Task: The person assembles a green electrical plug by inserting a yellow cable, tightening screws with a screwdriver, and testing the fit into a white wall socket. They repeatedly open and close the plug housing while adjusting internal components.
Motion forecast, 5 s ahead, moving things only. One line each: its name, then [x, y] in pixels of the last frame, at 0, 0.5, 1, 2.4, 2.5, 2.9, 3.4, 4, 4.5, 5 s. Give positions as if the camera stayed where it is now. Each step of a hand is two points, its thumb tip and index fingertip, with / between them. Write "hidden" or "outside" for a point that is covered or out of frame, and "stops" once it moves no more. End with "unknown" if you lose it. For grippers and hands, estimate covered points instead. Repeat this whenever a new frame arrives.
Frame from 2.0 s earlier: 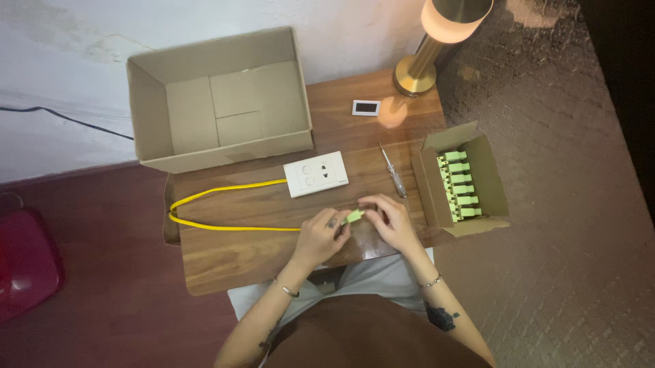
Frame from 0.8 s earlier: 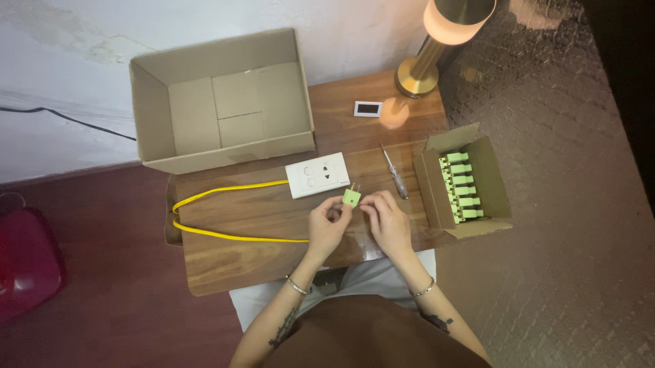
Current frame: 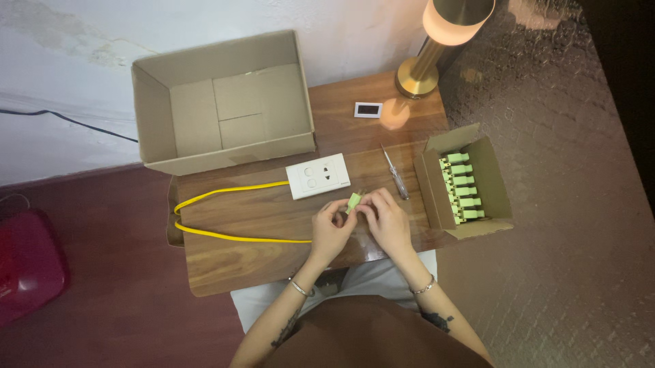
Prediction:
clear-handled screwdriver: [395, 175] [395, 174] [391, 186] [381, 219] stops
right hand: [357, 207]/[362, 207] [383, 193]/[396, 177] [391, 197]/[397, 194] [392, 232]/[386, 227] [392, 232]/[385, 226] [389, 231]/[391, 224] [379, 222]/[392, 209] [381, 222]/[386, 208] [383, 223]/[389, 217] [383, 223]/[388, 216]

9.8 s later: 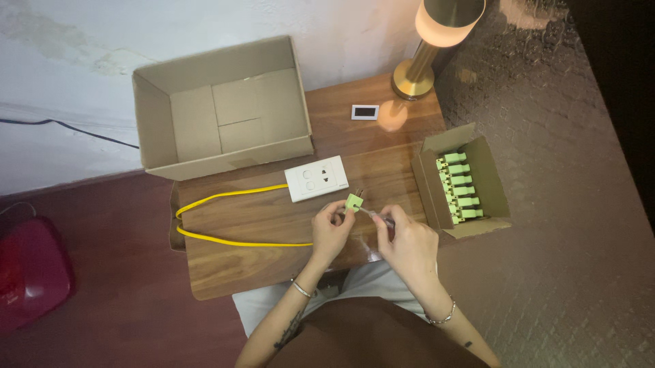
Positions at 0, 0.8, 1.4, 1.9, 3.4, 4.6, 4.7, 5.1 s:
green electrical plug: [354, 202] [353, 201] [353, 202] [350, 201] [345, 193] [327, 174] stops
yellow cable: [199, 236] [197, 237] [197, 237] [196, 237] [196, 238] [195, 222] stops
clear-handled screwdriver: [379, 218] [376, 217] [377, 216] [387, 202] [380, 185] stops
left hand: [350, 212]/[349, 204] [349, 211]/[349, 204] [349, 212]/[348, 203] [348, 211]/[346, 203] [347, 224]/[349, 221] [317, 189]/[302, 174] stops
right hand: [376, 221]/[383, 219] [379, 223]/[381, 218] [376, 220]/[383, 220] [388, 209]/[395, 204] [350, 194]/[342, 190] [318, 182]/[322, 168] stops

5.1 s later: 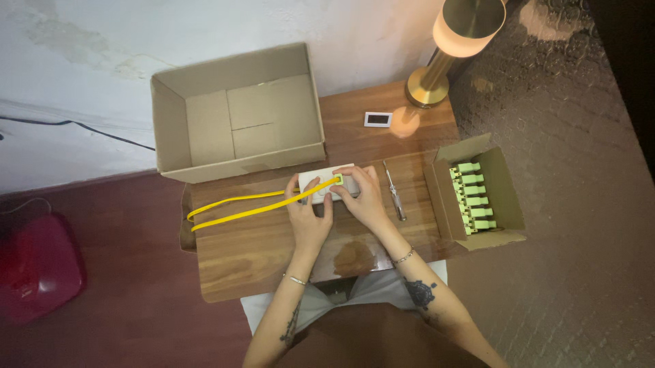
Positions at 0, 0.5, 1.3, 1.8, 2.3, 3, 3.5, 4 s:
left hand: [329, 194]/[318, 179] [327, 194]/[317, 178] [327, 195]/[318, 181] [320, 191]/[311, 180] [321, 189]/[308, 183] [316, 190]/[308, 184] [316, 190]/[312, 181] [334, 195]/[318, 178]
right hand: [330, 189]/[334, 174] [357, 183]/[354, 167] stops

